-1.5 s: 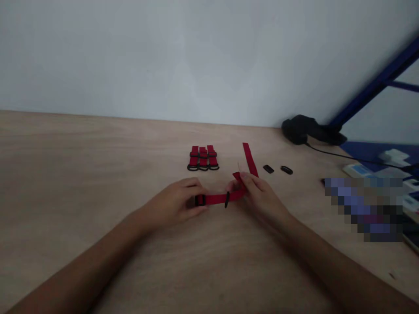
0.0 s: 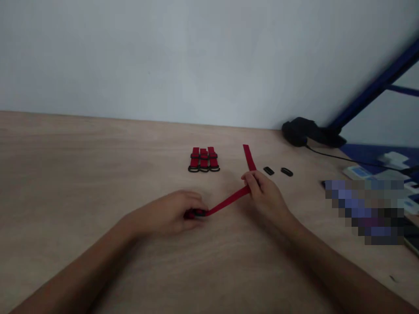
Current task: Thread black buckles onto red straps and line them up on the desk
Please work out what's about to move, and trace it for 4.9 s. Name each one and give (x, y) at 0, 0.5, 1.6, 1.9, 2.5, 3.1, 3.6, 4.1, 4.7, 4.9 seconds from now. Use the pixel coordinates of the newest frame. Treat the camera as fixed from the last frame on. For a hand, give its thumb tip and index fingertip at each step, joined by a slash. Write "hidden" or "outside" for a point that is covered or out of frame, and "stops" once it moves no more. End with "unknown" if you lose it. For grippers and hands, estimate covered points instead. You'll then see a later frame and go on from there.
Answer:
red strap: (227, 201) (207, 205) (203, 209) (205, 208) (215, 211) (233, 191) (249, 172) (243, 165) stops
black slider buckle: (200, 213) hidden hidden hidden (209, 211) (191, 194) (198, 201) stops
black loop buckle: hidden (226, 198) (268, 164) stops
left hand: (207, 226)/(205, 222) (219, 206)/(223, 203) (194, 208)/(203, 210) (193, 213)/(206, 195) (213, 222)/(221, 213) (194, 200)/(201, 191) (201, 209)/(205, 204) (202, 210)/(207, 202) (202, 209)/(207, 202) (203, 206)/(210, 191)
right hand: (244, 175)/(241, 180) (218, 206)/(219, 192) (267, 159)/(269, 160) (224, 208)/(220, 197) (215, 218)/(220, 214) (236, 192)/(244, 206) (246, 155)/(245, 154) (242, 181)/(242, 178) (242, 181)/(239, 176) (242, 179)/(239, 175)

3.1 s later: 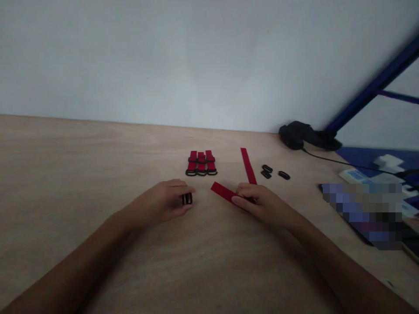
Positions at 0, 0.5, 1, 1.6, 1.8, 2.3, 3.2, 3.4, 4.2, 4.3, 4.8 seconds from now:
red strap: (229, 195) (246, 176) (240, 169) stops
black slider buckle: (187, 199) (194, 206) (196, 207) (196, 207) (195, 205) (222, 201) (276, 178) stops
red strap: (192, 164) (192, 164) (192, 164) (192, 164) (192, 164) (192, 164) (181, 174) (181, 176) (200, 210) (200, 210) (201, 217)
black slider buckle: (192, 160) (192, 160) (192, 160) (192, 160) (192, 160) (192, 160) hidden hidden (206, 209) (206, 209) (209, 217)
black loop buckle: (191, 173) (191, 173) (191, 173) (191, 173) (191, 173) (191, 173) (184, 188) (182, 190) hidden hidden hidden
left hand: (190, 205)/(198, 195) (198, 214)/(202, 209) (199, 214)/(204, 206) (199, 214)/(204, 207) (199, 211)/(207, 195) (216, 219)/(221, 195) (178, 181)/(189, 175) (174, 185)/(190, 177) (204, 220)/(210, 208) (205, 220)/(210, 209) (212, 227)/(218, 212)
right hand: (232, 196)/(241, 210) (243, 158)/(242, 157) (239, 185)/(239, 182) (239, 184)/(237, 179) (239, 183)/(236, 179) (223, 198)/(226, 208) (274, 168)/(278, 169) (271, 170)/(272, 172) (211, 217)/(205, 207) (212, 217)/(208, 209) (213, 215)/(215, 219)

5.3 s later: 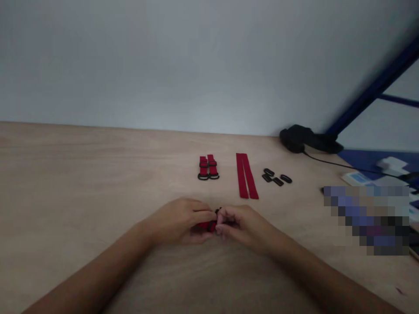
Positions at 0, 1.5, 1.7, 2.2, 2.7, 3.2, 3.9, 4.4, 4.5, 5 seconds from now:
red strap: (207, 226) (204, 206) (211, 211) (217, 206) (211, 219) (223, 207) (219, 209) (221, 204) (224, 207) (235, 199)
black slider buckle: hidden (219, 209) (220, 209) (211, 206) (216, 219) (199, 204) (192, 205) hidden hidden hidden
black loop buckle: hidden (233, 212) (236, 214) (233, 216) (230, 231) (231, 217) hidden hidden hidden hidden
left hand: (212, 234)/(217, 225) (212, 222)/(213, 191) (211, 224)/(214, 189) (213, 218)/(215, 203) (218, 231)/(225, 212) (204, 214)/(207, 198) (197, 214)/(197, 211) (197, 211)/(207, 197) (206, 219)/(216, 209) (208, 218)/(218, 206)
right hand: (217, 229)/(220, 232) (221, 219)/(217, 210) (223, 219)/(217, 209) (231, 211)/(226, 205) (218, 215)/(228, 228) (236, 195)/(239, 210) (241, 216)/(255, 210) (239, 219)/(245, 209) (236, 223)/(240, 212) (264, 209)/(269, 203)

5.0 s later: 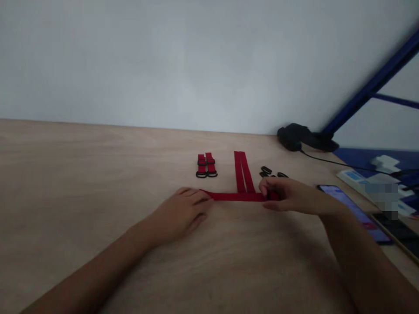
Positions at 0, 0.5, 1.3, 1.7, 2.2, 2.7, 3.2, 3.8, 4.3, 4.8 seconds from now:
red strap: (232, 196) (224, 201) (223, 208) (210, 227) (223, 200) (230, 175) (228, 173) (224, 174) stops
black slider buckle: hidden hidden hidden hidden (187, 199) (186, 199) (186, 200) (199, 205) (205, 227) (211, 238)
black loop buckle: hidden (239, 197) (273, 180) (272, 181) (275, 187) stops
red strap: (247, 174) (247, 174) (247, 174) (247, 174) (247, 174) (247, 174) (242, 168) (238, 172) stops
left hand: (206, 215)/(216, 204) (211, 211)/(215, 204) (206, 214)/(215, 215) (194, 197)/(197, 196) (189, 199)/(184, 201) (190, 199)/(186, 201) (189, 200)/(186, 201) (193, 208)/(196, 206) (196, 207)/(207, 213) (193, 192)/(202, 185)
right hand: (262, 206)/(267, 200) (231, 206)/(231, 197) (267, 180)/(264, 178) (259, 180)/(259, 180) (223, 207)/(221, 196) (230, 196)/(230, 183) (227, 202)/(227, 185) (221, 212)/(217, 194) (215, 224)/(214, 221) (215, 247)/(208, 232)

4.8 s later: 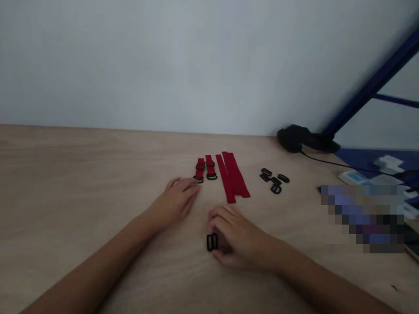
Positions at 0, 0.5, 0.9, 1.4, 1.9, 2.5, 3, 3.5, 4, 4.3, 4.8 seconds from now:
black slider buckle: (212, 242) (260, 177) (267, 183) stops
red strap with black buckles: (200, 170) (190, 177) (192, 179) (201, 208) (209, 215) (209, 223) (209, 222) (209, 227) (212, 228) (214, 226) (215, 220)
left hand: (193, 196)/(202, 188) (191, 193)/(195, 189) (189, 196)/(198, 192) (195, 211)/(202, 202) (214, 226)/(216, 215) (213, 232)/(223, 221) (211, 231)/(221, 219) (212, 235)/(221, 224) (213, 236)/(223, 225) (212, 235)/(221, 222) (207, 231)/(216, 219)
right hand: (216, 251)/(209, 236) (259, 174)/(254, 173) (262, 174)/(261, 171) (233, 197)/(228, 196) (217, 223)/(213, 215) (220, 222)/(222, 225) (213, 226)/(219, 222) (216, 227)/(221, 229) (215, 231)/(227, 231) (213, 227)/(223, 227) (220, 217)/(230, 223)

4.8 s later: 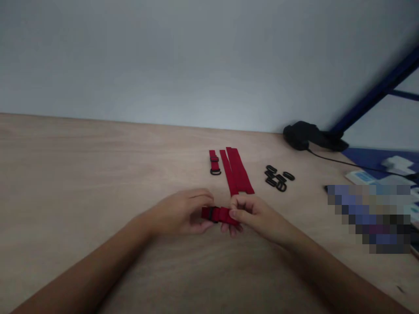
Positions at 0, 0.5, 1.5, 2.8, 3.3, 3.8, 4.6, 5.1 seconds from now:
red strap with black buckles: (219, 215) (211, 194) (215, 213) (213, 213) (218, 213) (222, 212) (225, 209) (218, 209)
left hand: (210, 225)/(219, 214) (217, 219)/(216, 186) (218, 227)/(225, 199) (216, 225)/(223, 212) (217, 225)/(217, 210) (218, 228)/(226, 205) (216, 207)/(215, 207) (214, 207)/(212, 211)
right hand: (225, 212)/(234, 218) (218, 225)/(219, 200) (223, 212)/(228, 208) (224, 213)/(226, 216) (220, 221)/(227, 229) (225, 214)/(232, 224) (221, 217)/(215, 202) (220, 213)/(212, 202)

